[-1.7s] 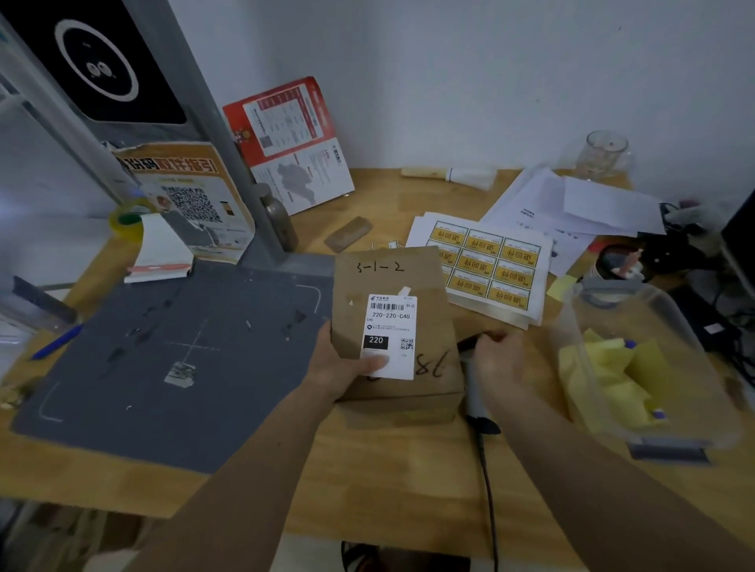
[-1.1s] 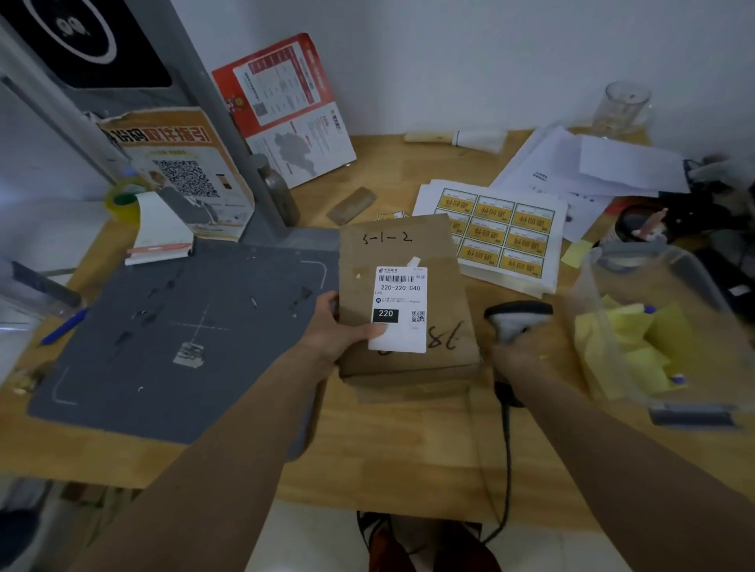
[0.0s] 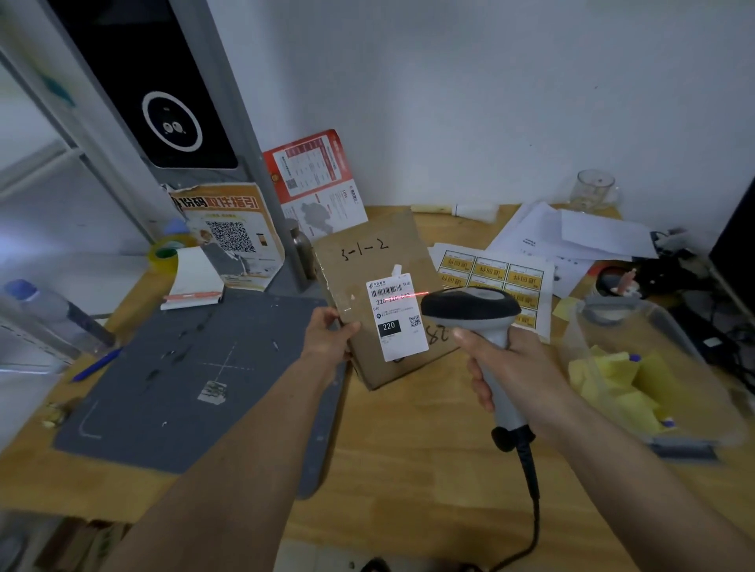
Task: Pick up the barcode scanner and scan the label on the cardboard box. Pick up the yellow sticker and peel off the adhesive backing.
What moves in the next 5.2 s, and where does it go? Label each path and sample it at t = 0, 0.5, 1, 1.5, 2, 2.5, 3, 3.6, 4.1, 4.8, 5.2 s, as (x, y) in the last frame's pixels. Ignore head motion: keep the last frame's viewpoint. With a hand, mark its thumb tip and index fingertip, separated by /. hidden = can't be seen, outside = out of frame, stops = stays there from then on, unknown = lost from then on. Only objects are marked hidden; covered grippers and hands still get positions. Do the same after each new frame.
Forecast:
cardboard box with white label: (389, 298) (394, 306) (404, 324) (422, 383) (434, 396) stops
gray and black barcode scanner: (490, 351) (496, 350) (512, 341) (505, 363) (500, 391) (505, 415) stops
yellow sticker: hidden hidden hidden hidden (392, 298) (392, 298) (385, 300) (383, 296) (399, 276) (454, 317) (436, 311)
left hand: (357, 324)/(342, 319) (352, 319)/(340, 324) (361, 328)/(349, 331) (371, 360)/(356, 358) (364, 327)/(363, 341) (348, 291)/(341, 311) (347, 293)/(342, 302) (341, 302)/(338, 311) (387, 272)/(389, 274) (430, 311)/(431, 305) (441, 290)/(449, 271)
right hand: (453, 329)/(468, 367) (460, 328)/(475, 362) (484, 318)/(493, 334) (500, 360)/(501, 355) (486, 377)/(508, 375) (463, 281)/(465, 279) (384, 302)/(389, 290) (385, 295)/(390, 291) (411, 267)/(403, 281) (467, 297)/(483, 275) (440, 277)/(433, 265)

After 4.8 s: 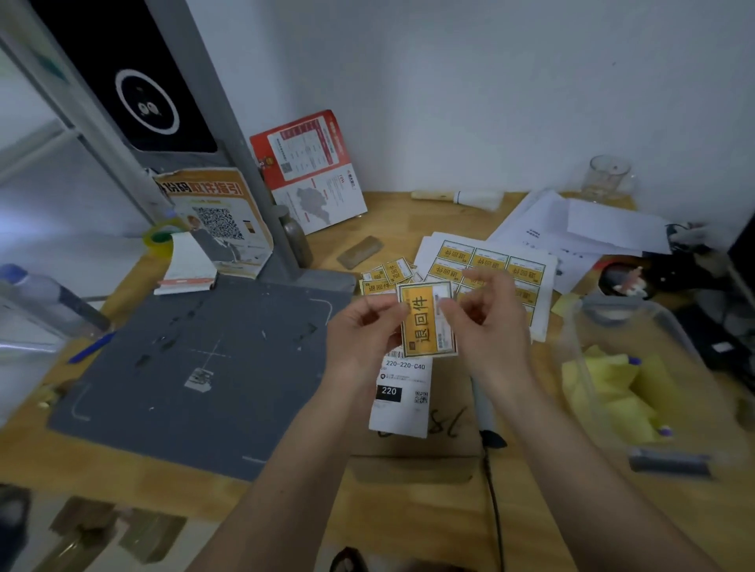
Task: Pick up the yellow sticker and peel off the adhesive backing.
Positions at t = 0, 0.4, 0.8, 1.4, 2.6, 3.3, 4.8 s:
yellow sticker: (426, 318) (395, 316) (391, 308) (379, 312) (370, 294) (378, 286) (371, 294)
left hand: (403, 311)/(405, 304) (402, 293)/(412, 273) (402, 278)/(410, 261) (390, 277)/(397, 262) (380, 288)/(402, 294) (370, 291)/(386, 281) (370, 286)/(392, 284)
right hand: (441, 298)/(458, 274) (402, 278)/(391, 267) (394, 262)/(390, 249) (389, 261)/(377, 247) (374, 268)/(377, 294) (373, 274)/(369, 294) (362, 282)/(379, 264)

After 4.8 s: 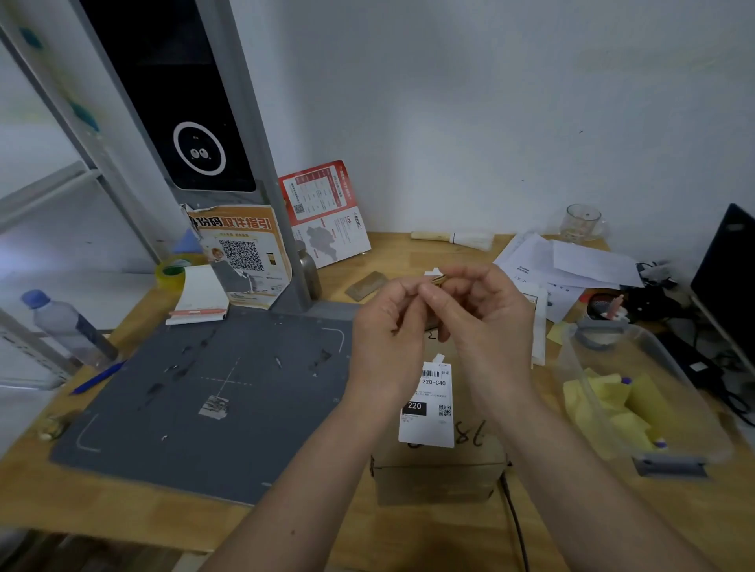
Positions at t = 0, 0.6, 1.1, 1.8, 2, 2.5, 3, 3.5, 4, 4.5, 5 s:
yellow sticker: (433, 297) (430, 309) (433, 309) (433, 311) (431, 314) (424, 339) (434, 313) (431, 307) (422, 314) stops
left hand: (428, 292)/(452, 288) (432, 301)/(455, 286) (433, 296)/(459, 279) (429, 292)/(450, 269) (429, 295)/(448, 275) (421, 299)/(397, 273) (436, 302)/(440, 268) (432, 295)/(450, 268) (428, 293)/(437, 267) (424, 287)/(428, 269) (423, 288)/(426, 268)
right hand: (423, 288)/(439, 273) (426, 289)/(425, 276) (430, 285)/(430, 277) (428, 289)/(430, 276) (432, 289)/(430, 283) (429, 293)/(427, 298) (443, 284)/(443, 287) (435, 279)/(442, 276) (428, 278)/(427, 277) (426, 281)/(424, 270) (425, 276)/(423, 272)

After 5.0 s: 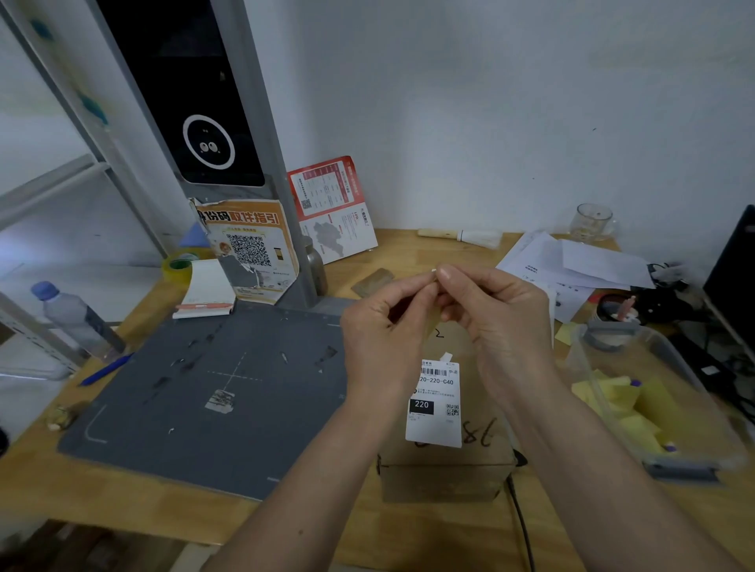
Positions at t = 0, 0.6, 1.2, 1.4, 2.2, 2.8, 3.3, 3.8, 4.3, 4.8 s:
yellow sticker: (433, 314) (434, 316) (436, 311) (437, 312) (445, 316) (452, 328) (450, 331) (452, 333) (455, 326) (443, 300)
left hand: (436, 286)/(440, 266) (437, 286)/(440, 270) (437, 289)/(440, 269) (439, 290)/(443, 268) (445, 293)/(451, 272) (447, 291)/(454, 268) (442, 296)/(455, 276) (446, 297)/(459, 272) (448, 296)/(459, 273) (442, 291)/(456, 273)
right hand: (439, 275)/(437, 270) (441, 279)/(437, 271) (442, 276)/(439, 273) (441, 277)/(439, 274) (450, 288)/(449, 277) (454, 285)/(454, 267) (449, 290)/(451, 285) (453, 287)/(454, 280) (456, 286)/(461, 282) (455, 282)/(443, 289)

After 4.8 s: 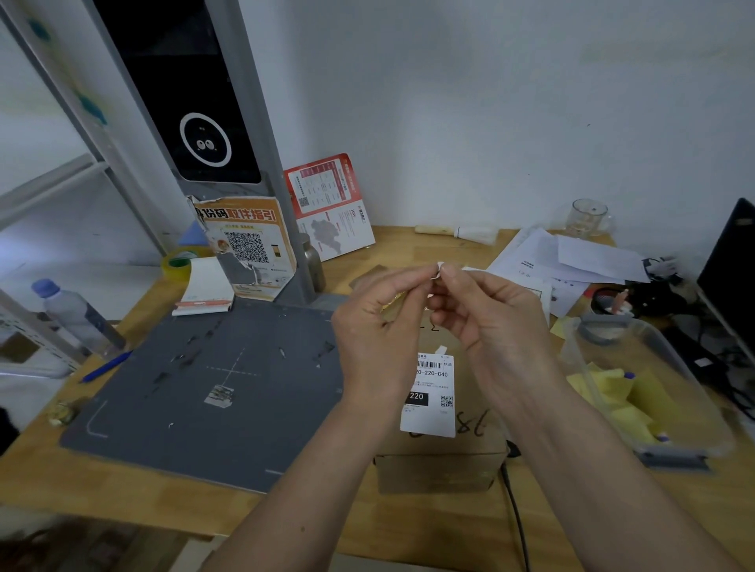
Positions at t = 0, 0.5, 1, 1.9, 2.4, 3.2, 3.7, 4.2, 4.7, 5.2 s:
yellow sticker: (431, 289) (428, 274) (429, 276) (433, 276) (432, 277) (442, 277) (481, 302) (520, 343) (525, 331) (535, 333)
left hand: (431, 281)/(443, 262) (423, 277)/(434, 256) (420, 278)/(432, 255) (422, 277)/(429, 251) (430, 280)/(438, 264) (434, 286)/(441, 268) (470, 311)/(481, 290) (499, 317)/(503, 309) (508, 315)/(515, 301) (520, 306)/(523, 303)
right hand: (442, 271)/(430, 278) (430, 278)/(424, 277) (431, 280)/(421, 283) (434, 284)/(426, 285) (438, 280)/(430, 284) (439, 284)/(432, 289) (473, 300)/(477, 307) (510, 318)/(523, 320) (523, 312)/(525, 304) (530, 313)/(527, 297)

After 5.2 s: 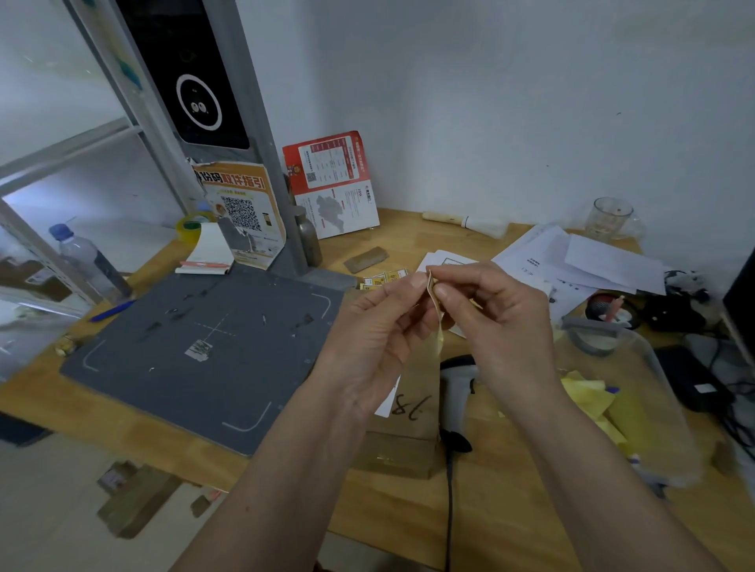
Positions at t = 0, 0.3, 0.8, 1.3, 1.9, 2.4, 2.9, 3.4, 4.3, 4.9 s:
yellow sticker: (436, 311) (437, 312) (423, 326) (424, 336) (443, 328) (447, 333) (448, 337) (448, 333) (443, 333) (442, 325)
left hand: (423, 280)/(435, 280) (420, 277)/(432, 276) (405, 287)/(413, 286) (418, 306)/(418, 290) (443, 296)/(456, 276) (451, 298)/(465, 273) (456, 302)/(463, 275) (455, 297)/(462, 274) (459, 300)/(469, 282) (448, 299)/(465, 282)
right hand: (435, 290)/(427, 270) (435, 290)/(425, 271) (412, 313)/(408, 289) (431, 305)/(430, 291) (447, 289)/(448, 286) (455, 286)/(455, 286) (460, 286)/(460, 289) (451, 287)/(460, 283) (450, 289)/(457, 287) (447, 292)/(450, 292)

